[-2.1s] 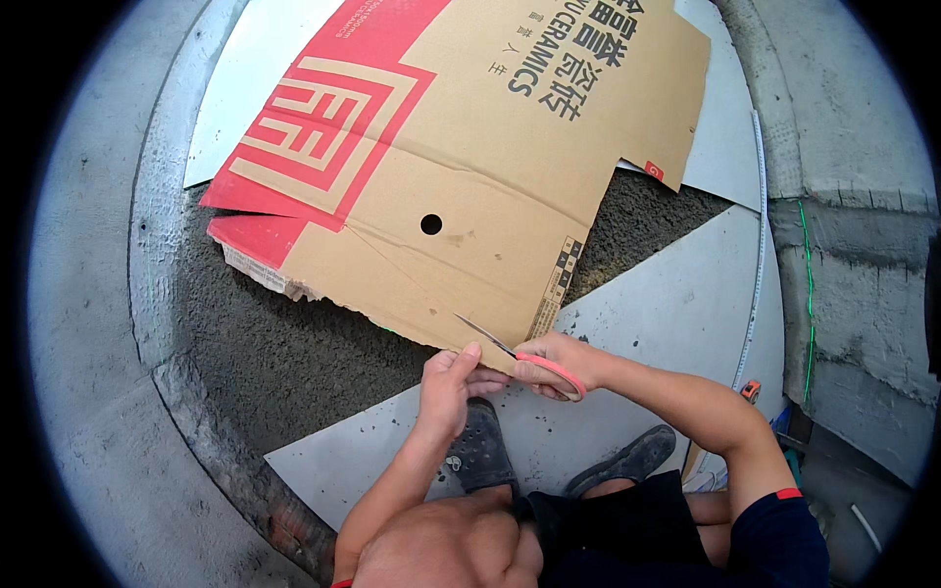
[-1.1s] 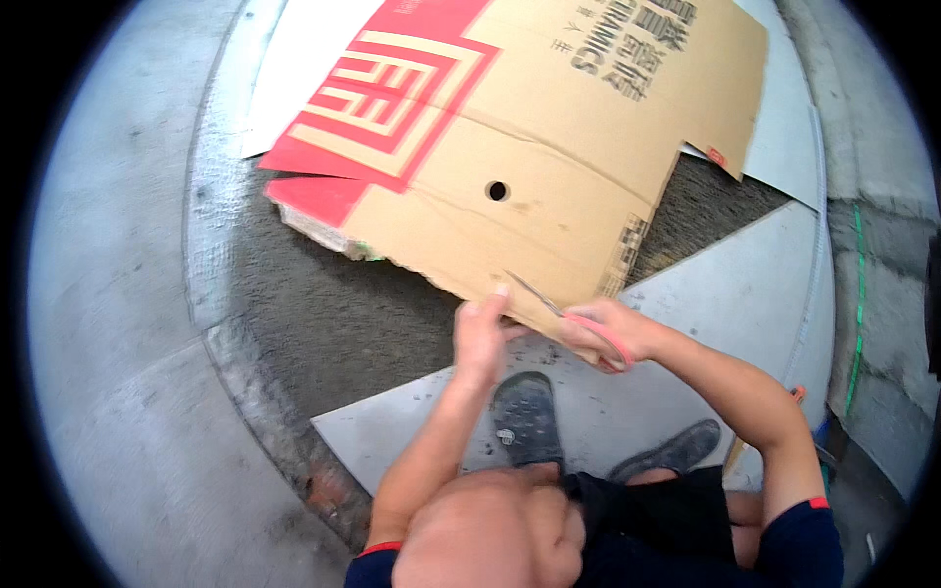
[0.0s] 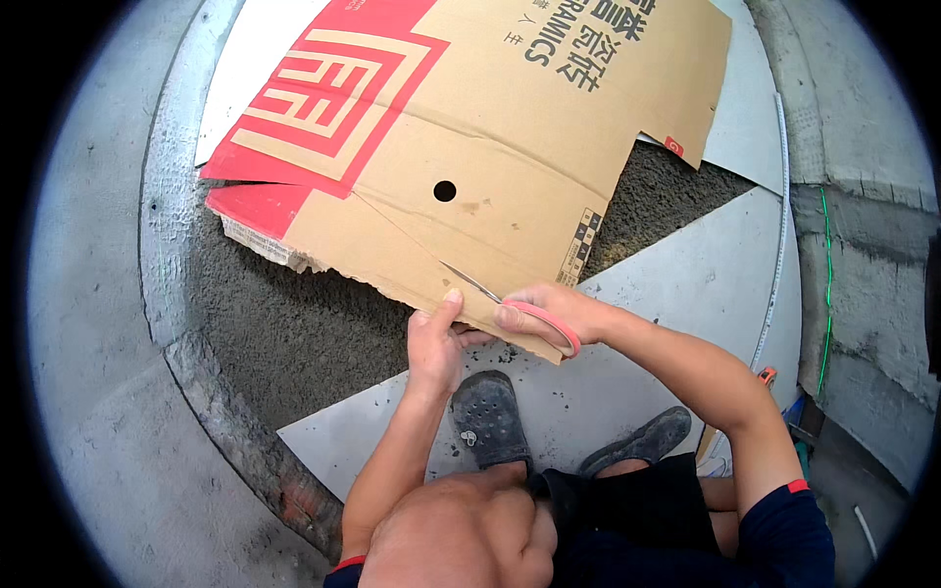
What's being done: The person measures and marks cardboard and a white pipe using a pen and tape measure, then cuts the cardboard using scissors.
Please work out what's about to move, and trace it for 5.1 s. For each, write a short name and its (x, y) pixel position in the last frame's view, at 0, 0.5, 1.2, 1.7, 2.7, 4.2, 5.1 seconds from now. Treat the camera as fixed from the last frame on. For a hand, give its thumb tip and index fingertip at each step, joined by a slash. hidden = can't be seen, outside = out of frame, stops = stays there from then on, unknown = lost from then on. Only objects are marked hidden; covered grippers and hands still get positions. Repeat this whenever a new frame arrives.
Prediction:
pink-handled scissors: (504, 303) (500, 294) (494, 289) (483, 279) (480, 278) (457, 250) (450, 244)
left hand: (455, 292)/(472, 283) (433, 273)/(436, 259) (433, 272)/(436, 257) (430, 274)/(440, 258) (407, 267)/(413, 249) (412, 270)/(421, 254) (393, 255)/(405, 241)
right hand: (497, 316)/(514, 332) (491, 300)/(519, 326) (481, 299)/(512, 319) (468, 284)/(488, 312) (466, 281)/(495, 310) (436, 251)/(479, 293) (435, 247)/(480, 281)

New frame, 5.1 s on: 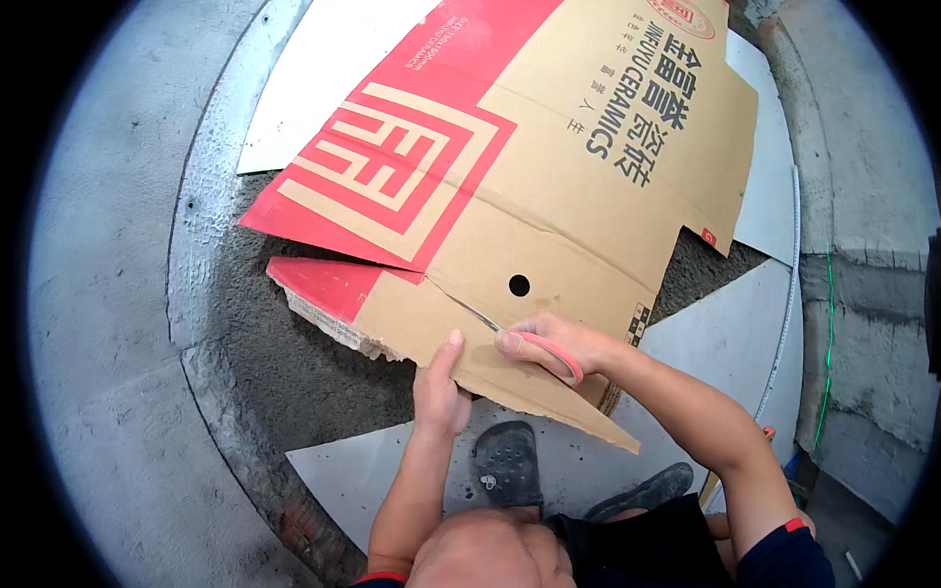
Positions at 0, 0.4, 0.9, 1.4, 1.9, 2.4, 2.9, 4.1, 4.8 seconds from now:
pink-handled scissors: (507, 332) (503, 328) (490, 326) (487, 318) (488, 314) (602, 350) (708, 409) hidden (719, 431)
large printed cardboard sheet: (547, 181) (548, 183) (540, 169) (552, 181) (619, 70) stops
tapered cardboard strip with red tip: hidden hidden hidden hidden (438, 347) (394, 370) (631, 259) (710, 331) (710, 331)
long white pipe: (793, 297) (793, 297) (793, 297) (793, 297) (793, 297) (793, 297) (793, 297) (800, 378) (799, 409)
white marker pen: hidden hidden hidden hidden hidden hidden (725, 463) (730, 451) (792, 443)
left hand: (452, 334)/(459, 316) (460, 339)/(460, 319) (461, 343)/(465, 323) (465, 342)/(469, 320) (472, 350)/(477, 324) (433, 378)/(422, 351) (612, 321)/(613, 282) (742, 349)/(756, 342) (784, 343)/(788, 344)
right hand: (496, 338)/(528, 364) (491, 337)/(521, 361) (480, 334)/(509, 354) (472, 323)/(501, 347) (464, 315)/(505, 345) (572, 382)/(588, 367) (685, 410)/(697, 412) (704, 442)/(713, 441) (775, 435)/(783, 436)

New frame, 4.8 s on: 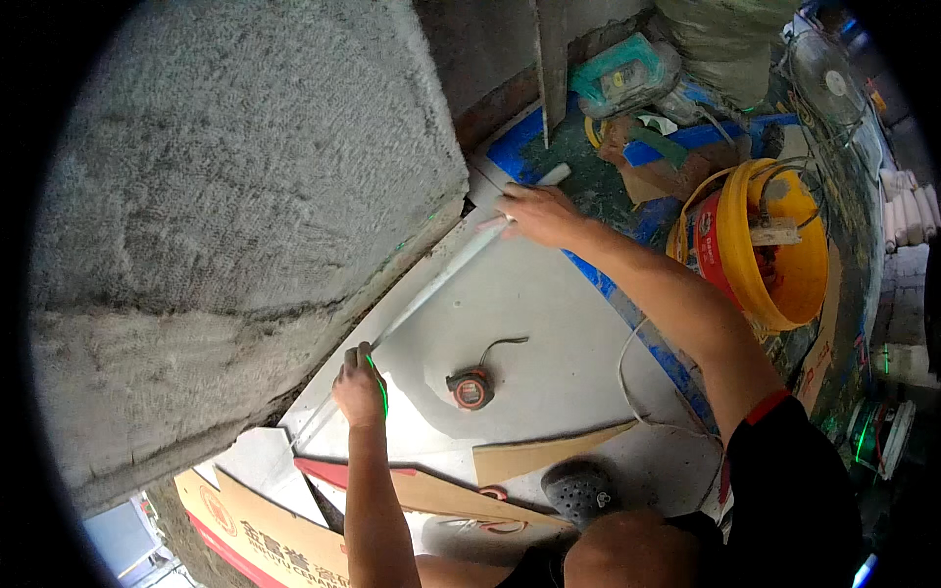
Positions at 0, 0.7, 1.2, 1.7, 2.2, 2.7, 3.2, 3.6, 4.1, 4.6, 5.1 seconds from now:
long white pipe: (423, 297) (345, 316) (381, 288) (388, 278) (376, 292) (350, 315) (363, 306) (372, 304) (356, 312) (370, 309) (344, 329)
white marker pen: (500, 220) (516, 203) (508, 198) (509, 193) (464, 269) (440, 297) (454, 253) (389, 312) (354, 327) (378, 313) (347, 334)
left hand: (366, 361)/(363, 348) (449, 307)/(399, 297) (444, 309)/(395, 298) (451, 300)/(406, 286) (460, 298)/(408, 288) (441, 309)/(429, 293) (440, 314)/(430, 305) (459, 319)/(428, 298) (462, 314)/(441, 298) (450, 318)/(417, 299) (451, 317)/(432, 300)
right hand: (508, 239)/(506, 213) (516, 207)/(512, 190) (509, 205)/(516, 192) (507, 203)/(515, 186) (484, 275)/(473, 268) (456, 302)/(461, 291) (479, 263)/(459, 249) (417, 313)/(401, 305) (374, 336)/(357, 329) (410, 317)/(398, 303) (372, 332)/(361, 324)

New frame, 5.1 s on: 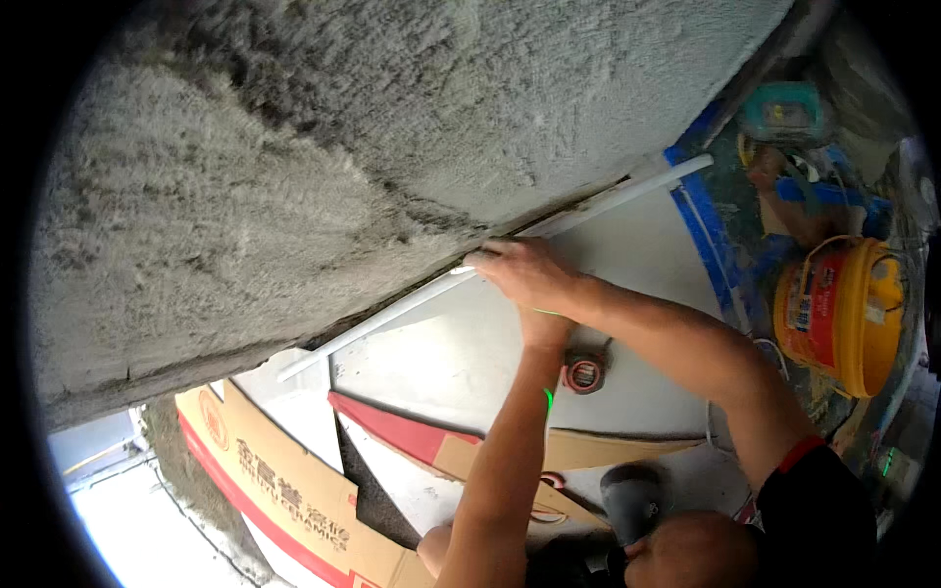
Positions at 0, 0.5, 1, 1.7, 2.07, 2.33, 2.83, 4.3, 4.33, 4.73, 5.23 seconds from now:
long white pipe: (493, 262) (487, 264) (493, 260) (507, 252) (509, 252) (510, 248) (515, 245) (505, 499) (514, 501) (752, 338) (757, 354)
white marker pen: (466, 268) (445, 281) (489, 256) (579, 211) (627, 191) (637, 185) (653, 176) hidden hidden hidden (700, 433)
left hand: (565, 283)/(549, 259) (573, 274)/(549, 250) (577, 286)/(556, 252) (560, 272)/(547, 265) (556, 276)/(544, 266) (555, 276)/(547, 266) (556, 272)/(544, 266) (548, 498)/(532, 500) (562, 508)/(546, 511) (633, 528)/(618, 511) (578, 461)/(590, 451)
right hand: (485, 273)/(472, 261) (470, 284)/(455, 275) (512, 264)/(504, 253) (607, 212)/(594, 204) (649, 194)/(644, 191) (658, 187)/(650, 180) (668, 177)/(663, 174) (648, 486)/(659, 476) (655, 491)/(665, 483) (744, 471)/(742, 475) (718, 410)/(704, 425)

